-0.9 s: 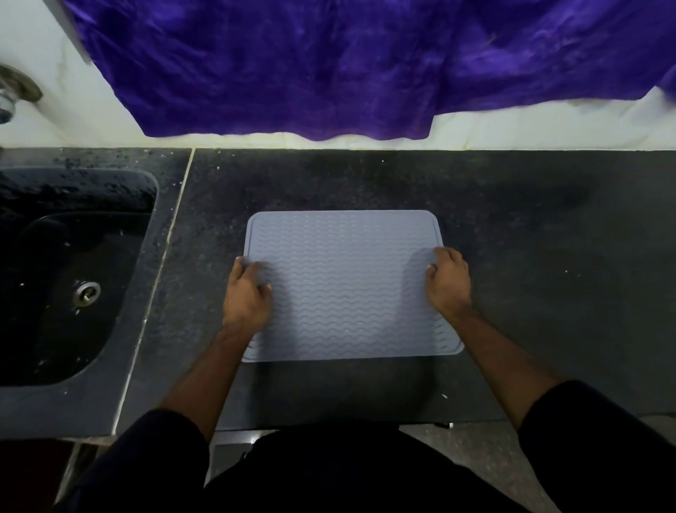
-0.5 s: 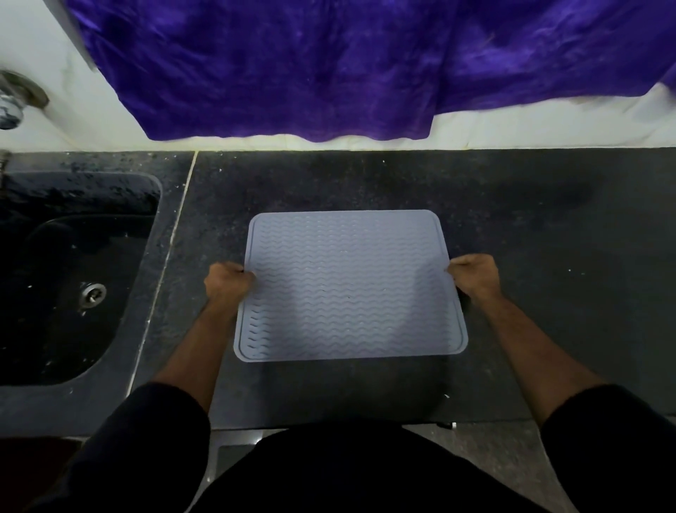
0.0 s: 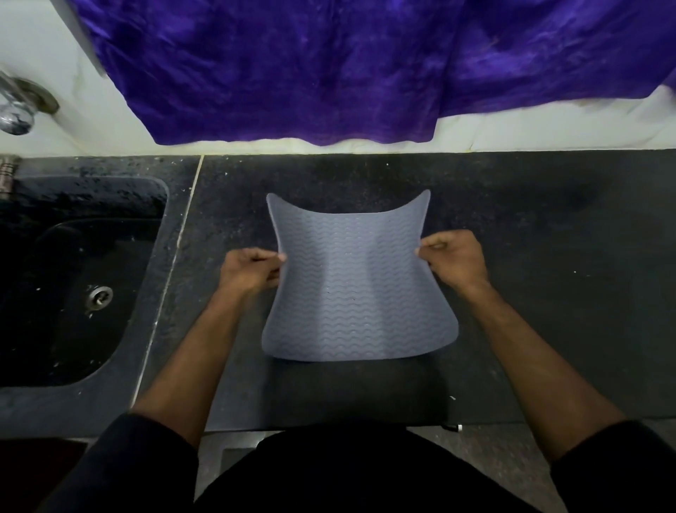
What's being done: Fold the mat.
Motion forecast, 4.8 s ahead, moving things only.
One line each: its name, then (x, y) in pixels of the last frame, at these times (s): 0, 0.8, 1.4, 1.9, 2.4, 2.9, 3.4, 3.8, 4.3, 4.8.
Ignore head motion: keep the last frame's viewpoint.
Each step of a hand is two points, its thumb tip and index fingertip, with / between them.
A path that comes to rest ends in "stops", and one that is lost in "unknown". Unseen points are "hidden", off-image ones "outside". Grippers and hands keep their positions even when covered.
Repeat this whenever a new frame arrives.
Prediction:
gray silicone drying mat: (354, 283) (353, 273) (358, 259) (244, 232) (218, 239) (233, 252) (245, 261) (252, 274) stops
left hand: (284, 259)/(282, 262) (347, 240)/(348, 242) (299, 206)/(303, 195) (167, 192)/(176, 184) (144, 205)/(156, 205) (174, 237)/(169, 201) (210, 313)/(219, 285) (211, 347)/(232, 322) (196, 360)/(216, 326) (204, 368)/(214, 329)
right hand: (418, 250)/(415, 246) (351, 242)/(345, 239) (344, 212)/(338, 214) (237, 186)/(225, 181) (213, 200)/(202, 196) (231, 219)/(221, 217) (242, 239)/(233, 221) (257, 259)/(263, 229) (260, 271)/(268, 238) (261, 268)/(270, 237)

